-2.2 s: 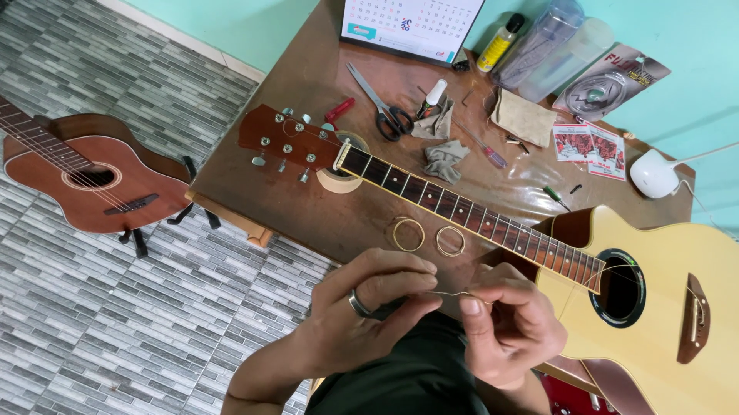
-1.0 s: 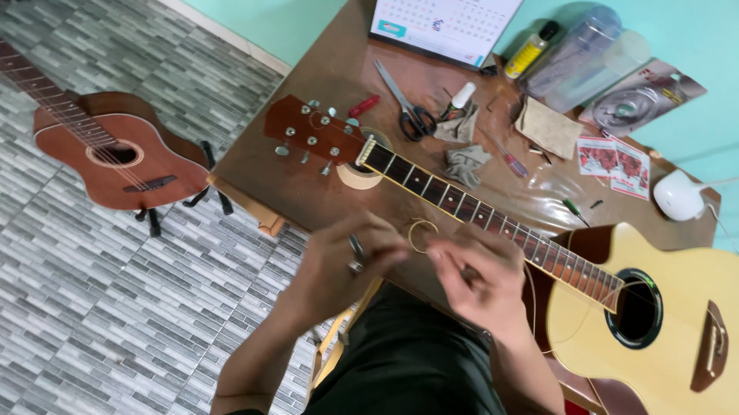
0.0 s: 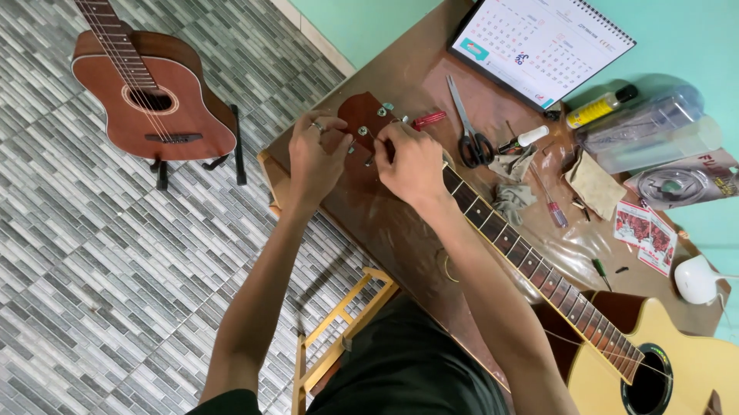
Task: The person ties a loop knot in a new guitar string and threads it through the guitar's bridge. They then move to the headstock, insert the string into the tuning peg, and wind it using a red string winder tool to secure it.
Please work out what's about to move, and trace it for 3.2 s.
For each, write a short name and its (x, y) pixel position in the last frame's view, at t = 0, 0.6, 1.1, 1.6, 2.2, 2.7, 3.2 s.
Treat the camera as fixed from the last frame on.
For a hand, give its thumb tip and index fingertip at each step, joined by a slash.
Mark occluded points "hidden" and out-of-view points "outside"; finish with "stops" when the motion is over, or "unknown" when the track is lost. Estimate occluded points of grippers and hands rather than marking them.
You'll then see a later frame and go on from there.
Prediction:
left hand: (346, 133)/(342, 122) (346, 140)/(353, 158) (347, 140)/(348, 162) (357, 133)/(356, 118) (355, 123)/(355, 120) (359, 121)/(357, 117) (354, 125)/(353, 121)
right hand: (380, 142)/(382, 144) (383, 143)/(383, 145) (380, 138)/(380, 140) (372, 129)/(375, 129) (372, 136)/(371, 135) (375, 129)/(368, 128) (378, 132)/(370, 122)

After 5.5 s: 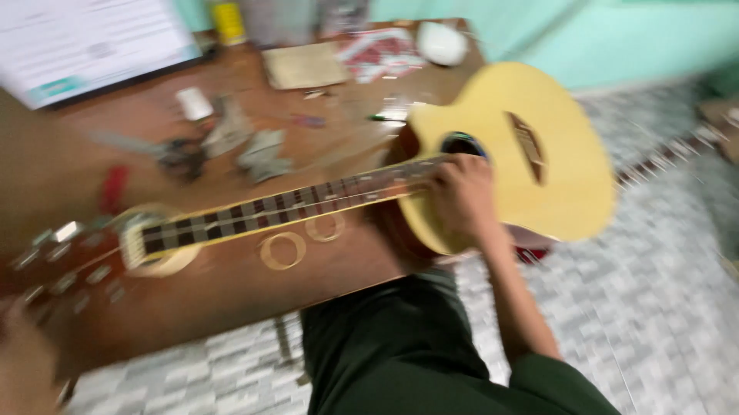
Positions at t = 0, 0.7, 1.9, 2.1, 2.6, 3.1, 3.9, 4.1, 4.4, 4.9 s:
red string winder: (113, 190) (113, 190) (113, 190) (109, 175) (19, 140) (4, 382) (68, 327) (58, 325) (63, 326) (67, 321)
new guitar string: (300, 207) (295, 209) (298, 208) (306, 204) (312, 199) (295, 209) (294, 209) (299, 208) (299, 205) (302, 202)
left hand: (44, 276)/(41, 270) (16, 303)/(17, 302) (13, 310)/outside (96, 178)/(87, 167) (56, 151)/(61, 177) (10, 381)/(3, 360) (93, 329)/(91, 326) (88, 329)/(85, 323) (77, 316)/(52, 315) (96, 312)/(76, 324)
right hand: (430, 180)/(434, 178) (140, 239)/(130, 243) (204, 240)/(155, 244) (209, 239)/(157, 243) (221, 239)/(149, 237) (200, 243)/(150, 245) stops

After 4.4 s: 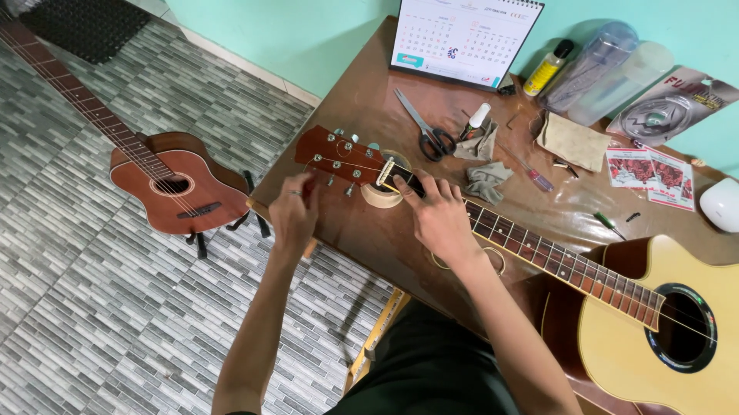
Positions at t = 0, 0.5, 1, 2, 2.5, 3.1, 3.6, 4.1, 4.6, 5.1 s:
red string winder: (309, 188) (313, 187) (313, 186) (308, 187) (272, 174) (293, 189) (292, 186) (305, 184) (308, 182) (311, 183)
left hand: (318, 189)/(312, 178) (327, 195)/(314, 192) (326, 197)/(316, 193) (321, 198)/(313, 188) (276, 175)/(265, 174) (299, 185)/(294, 181) (301, 182)/(295, 181) (305, 189)/(303, 191) (313, 188)/(303, 188) (321, 195)/(314, 196)

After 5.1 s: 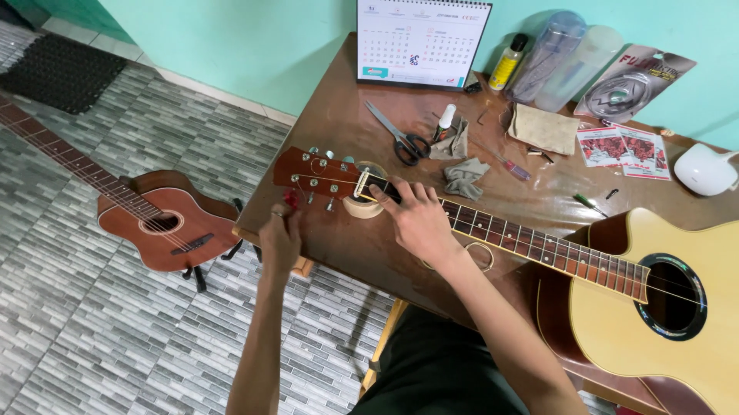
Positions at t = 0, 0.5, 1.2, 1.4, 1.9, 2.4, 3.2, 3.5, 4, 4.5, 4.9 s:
red string winder: (291, 203) (292, 202) (283, 196) (286, 195) (293, 200) (296, 202) (284, 199) (298, 209) (279, 207) (264, 205) (271, 238)
new guitar string: (491, 227) (491, 228) (483, 226) (486, 228) (488, 228) (480, 224) (472, 226) (485, 231) (492, 227) (489, 230) (488, 234)
left hand: (303, 214)/(296, 216) (309, 210)/(303, 212) (271, 192)/(267, 198) (270, 192)/(268, 196) (291, 210)/(290, 214) (297, 211)/(293, 215) (277, 197)/(271, 206) (309, 217)/(304, 218) (283, 206)/(267, 209) (278, 207)/(264, 219) (264, 251)/(267, 234)
right hand: (398, 211)/(374, 192) (398, 211)/(375, 192) (304, 184)/(309, 184) (316, 188)/(313, 177) (299, 161)/(300, 160) (290, 163)/(285, 162) (310, 153)/(303, 140) (421, 210)/(421, 198) (464, 251)/(480, 221) (562, 279)/(608, 267) (581, 322)/(582, 313)

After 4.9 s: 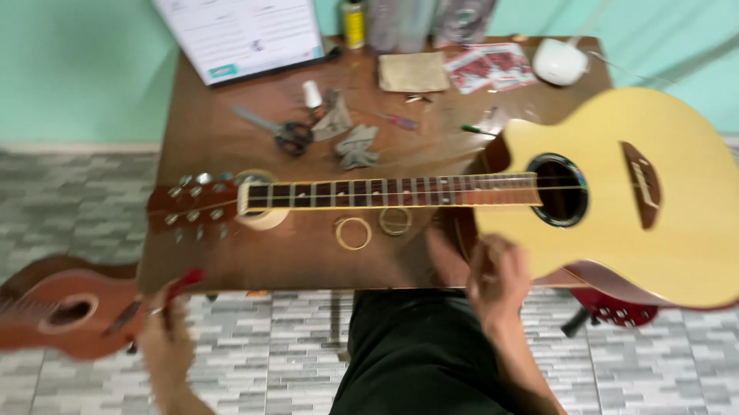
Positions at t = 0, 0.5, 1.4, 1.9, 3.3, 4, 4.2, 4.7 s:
red string winder: (182, 285) (398, 264) (408, 240) stops
left hand: (173, 303)/(170, 285) (392, 272)/(385, 255) (403, 246)/(409, 231) (435, 185)/(423, 170) (198, 155)/(193, 151) (228, 179)/(202, 169) (200, 172)/(211, 178) (225, 171)/(203, 174)
right hand: (486, 248)/(483, 239) (406, 261)/(405, 254) (419, 259)/(436, 247) (494, 212)/(525, 177) (496, 179)/(487, 171) (502, 170)/(496, 170) (501, 175)/(495, 173) (500, 168)/(497, 171)

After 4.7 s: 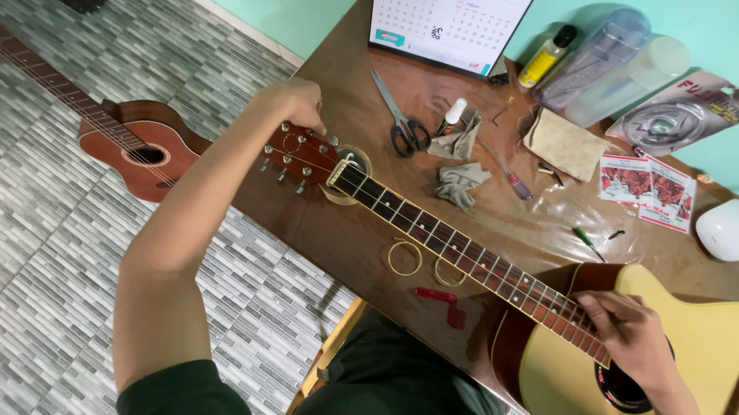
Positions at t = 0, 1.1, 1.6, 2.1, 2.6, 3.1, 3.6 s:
left hand: (328, 137)/(309, 126) (323, 106)/(302, 115) (292, 131)/(295, 135) (301, 139)/(304, 132) (288, 137)/(295, 138) (280, 127)/(281, 132) (276, 119)/(268, 119)
right hand: (583, 303)/(577, 302) (569, 302)/(567, 292) (569, 300)/(567, 296) (570, 297)/(566, 291) (566, 294)/(565, 290) (456, 207)/(462, 198) (307, 137)/(297, 134)

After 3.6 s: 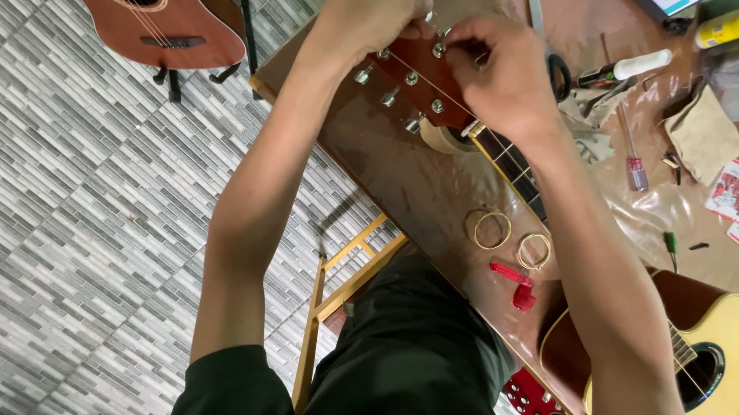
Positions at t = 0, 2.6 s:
right hand: (458, 53)/(443, 45) (688, 366)/(728, 370)

